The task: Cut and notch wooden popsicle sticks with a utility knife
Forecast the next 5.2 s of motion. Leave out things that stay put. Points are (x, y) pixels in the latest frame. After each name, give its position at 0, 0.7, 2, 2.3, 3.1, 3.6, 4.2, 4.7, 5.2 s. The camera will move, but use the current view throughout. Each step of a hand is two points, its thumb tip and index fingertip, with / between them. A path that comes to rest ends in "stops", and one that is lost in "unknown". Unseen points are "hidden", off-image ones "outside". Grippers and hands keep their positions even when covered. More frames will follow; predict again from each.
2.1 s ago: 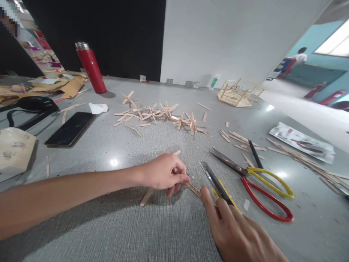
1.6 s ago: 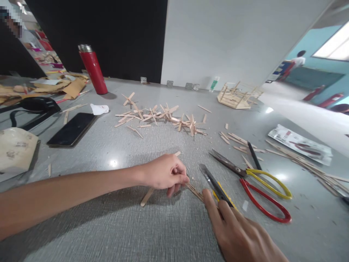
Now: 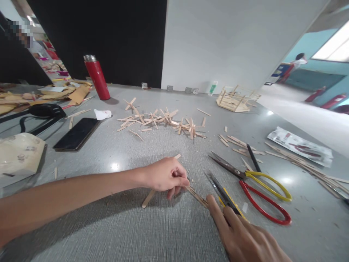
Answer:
black and yellow scissors: (224, 196) hidden (225, 193) (224, 194) (228, 198) (230, 200) stops

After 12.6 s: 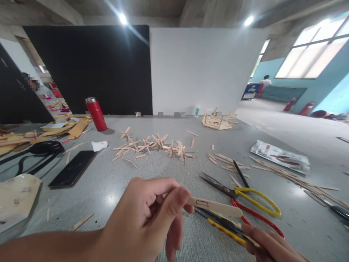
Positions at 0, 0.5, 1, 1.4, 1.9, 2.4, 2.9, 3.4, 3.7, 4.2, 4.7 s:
notched wooden popsicle stick: (213, 207) (213, 216) (186, 211) stops
left hand: (191, 184)/(188, 218) (193, 192)/(189, 219) (181, 199)/(173, 213) (181, 199)/(172, 213) (181, 199)/(172, 213) (181, 198)/(172, 213) (181, 200)/(172, 214) (181, 202)/(171, 214) stops

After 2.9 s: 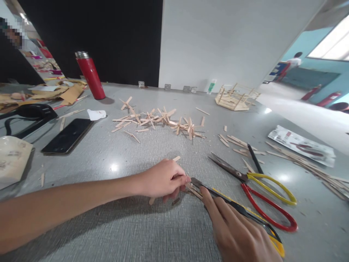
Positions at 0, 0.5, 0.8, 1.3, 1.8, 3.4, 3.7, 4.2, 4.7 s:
slim utility knife: (199, 191) hidden hidden hidden hidden hidden hidden (253, 180) hidden
black and yellow scissors: (233, 205) (233, 205) (233, 205) (233, 205) (233, 205) (233, 205) (220, 193) (233, 202) (237, 201)

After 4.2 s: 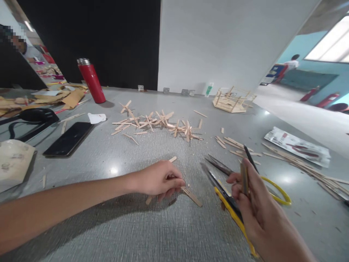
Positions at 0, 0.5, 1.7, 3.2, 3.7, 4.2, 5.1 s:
slim utility knife: (245, 179) hidden hidden (195, 197) (195, 196) (206, 210) (210, 212)
left hand: (186, 184)/(175, 194) (186, 186)/(176, 197) (191, 190)/(178, 203) (187, 185)/(178, 197) stops
right hand: (239, 188)/(240, 159) (213, 222)/(187, 196) (199, 206)/(191, 204) (229, 227)/(198, 194) (230, 228)/(197, 193) (223, 221)/(197, 191) (229, 223)/(200, 193)

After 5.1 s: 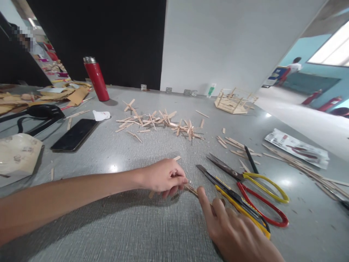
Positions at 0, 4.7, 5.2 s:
notched wooden popsicle stick: (191, 189) (230, 198) (239, 205)
left hand: (188, 181)/(180, 192) (208, 183)/(201, 208) (216, 195)/(208, 223)

